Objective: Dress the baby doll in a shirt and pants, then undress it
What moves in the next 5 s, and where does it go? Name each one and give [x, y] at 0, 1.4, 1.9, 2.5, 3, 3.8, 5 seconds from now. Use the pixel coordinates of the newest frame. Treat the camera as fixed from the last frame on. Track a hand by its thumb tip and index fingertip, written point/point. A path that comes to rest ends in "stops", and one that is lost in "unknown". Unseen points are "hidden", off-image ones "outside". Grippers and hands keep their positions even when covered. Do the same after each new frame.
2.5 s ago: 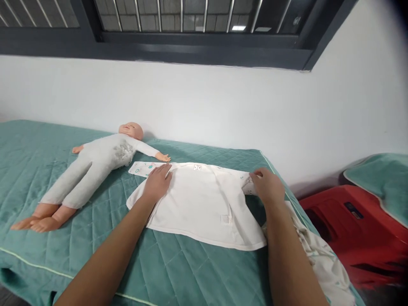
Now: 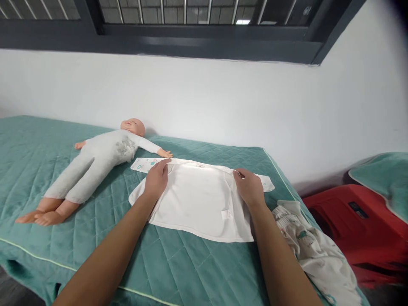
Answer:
left hand: [166, 166]/[170, 160] [192, 172]/[192, 166] [192, 171]/[190, 157] [192, 171]/[186, 156] [191, 171]/[184, 160] [190, 169]/[182, 160] [190, 172]/[181, 164]
right hand: [236, 172]/[232, 172] [202, 174]/[205, 168] [206, 174]/[210, 164] [208, 174]/[215, 162] [208, 174]/[215, 164] [206, 175]/[214, 165] [203, 175]/[212, 168]

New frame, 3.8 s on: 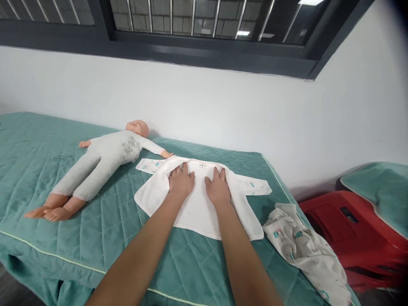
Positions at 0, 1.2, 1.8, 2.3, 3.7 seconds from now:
left hand: [192, 171]/[185, 162] [193, 173]/[184, 166] [194, 177]/[184, 164] [193, 177]/[186, 167] [195, 179]/[192, 172]
right hand: [208, 177]/[216, 167] [205, 177]/[214, 171] [213, 178]/[218, 171] [213, 179]/[216, 172] [201, 180]/[204, 173]

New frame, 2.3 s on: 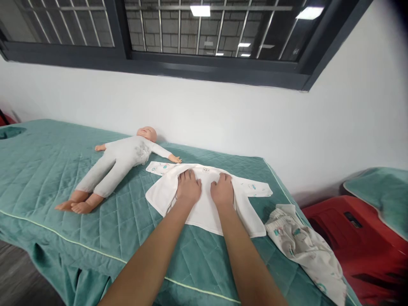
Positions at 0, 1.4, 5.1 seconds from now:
left hand: [199, 179]/[191, 169] [200, 181]/[197, 174] [187, 174]/[188, 177]
right hand: [217, 181]/[220, 175] [206, 182]/[208, 175] unknown

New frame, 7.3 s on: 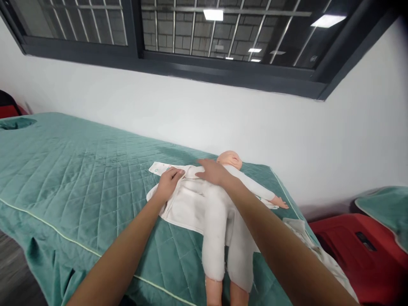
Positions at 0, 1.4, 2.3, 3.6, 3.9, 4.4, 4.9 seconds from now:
white printed baby shirt: [201, 208] [218, 206] [212, 205] [210, 202] [212, 203] [214, 203] [223, 210]
baby doll: [226, 197] [212, 190] [204, 191] [205, 191] [207, 192] [205, 192] [198, 191]
left hand: [181, 172]/[184, 175] [202, 160]/[201, 165] [213, 177]/[213, 179] [207, 169]/[208, 169] [218, 167]/[217, 172] [252, 189]/[251, 184] [245, 185]/[250, 184]

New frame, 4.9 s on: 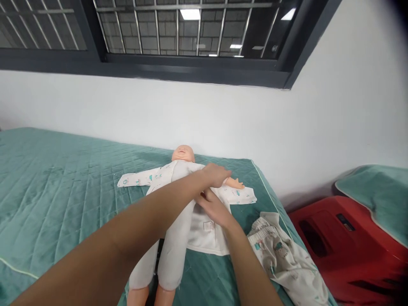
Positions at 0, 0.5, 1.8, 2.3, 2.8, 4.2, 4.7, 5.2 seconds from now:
white printed baby shirt: [194, 211] [195, 212] [191, 204] [189, 204] [182, 196] [179, 194] [171, 193] [171, 193]
left hand: [220, 181]/[226, 179] [218, 180]/[224, 178] [217, 192]/[218, 187] unknown
right hand: [194, 192]/[193, 177] [219, 191]/[225, 195] [235, 168]/[239, 179] [226, 172]/[224, 174] [203, 194]/[201, 171] [203, 190]/[201, 179] [187, 198]/[187, 181] [193, 232]/[202, 207]

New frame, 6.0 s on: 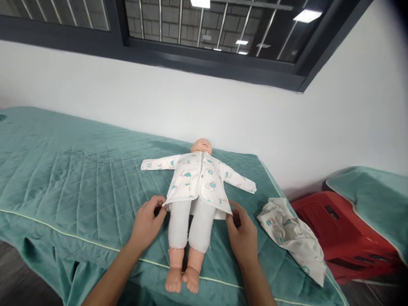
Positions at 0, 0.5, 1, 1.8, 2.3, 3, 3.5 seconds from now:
white printed baby shirt: [200, 180] [196, 178] [198, 181] [206, 170] stops
baby doll: [198, 184] [198, 184] [198, 184] [206, 173] stops
left hand: [165, 206]/[167, 204] [165, 205]/[167, 206] [164, 191]/[168, 187] [192, 156]/[198, 158] [172, 150]/[177, 151] [159, 152]/[160, 151] [153, 153]/[156, 152]
right hand: [229, 213]/[229, 201] [210, 199]/[203, 181] unknown

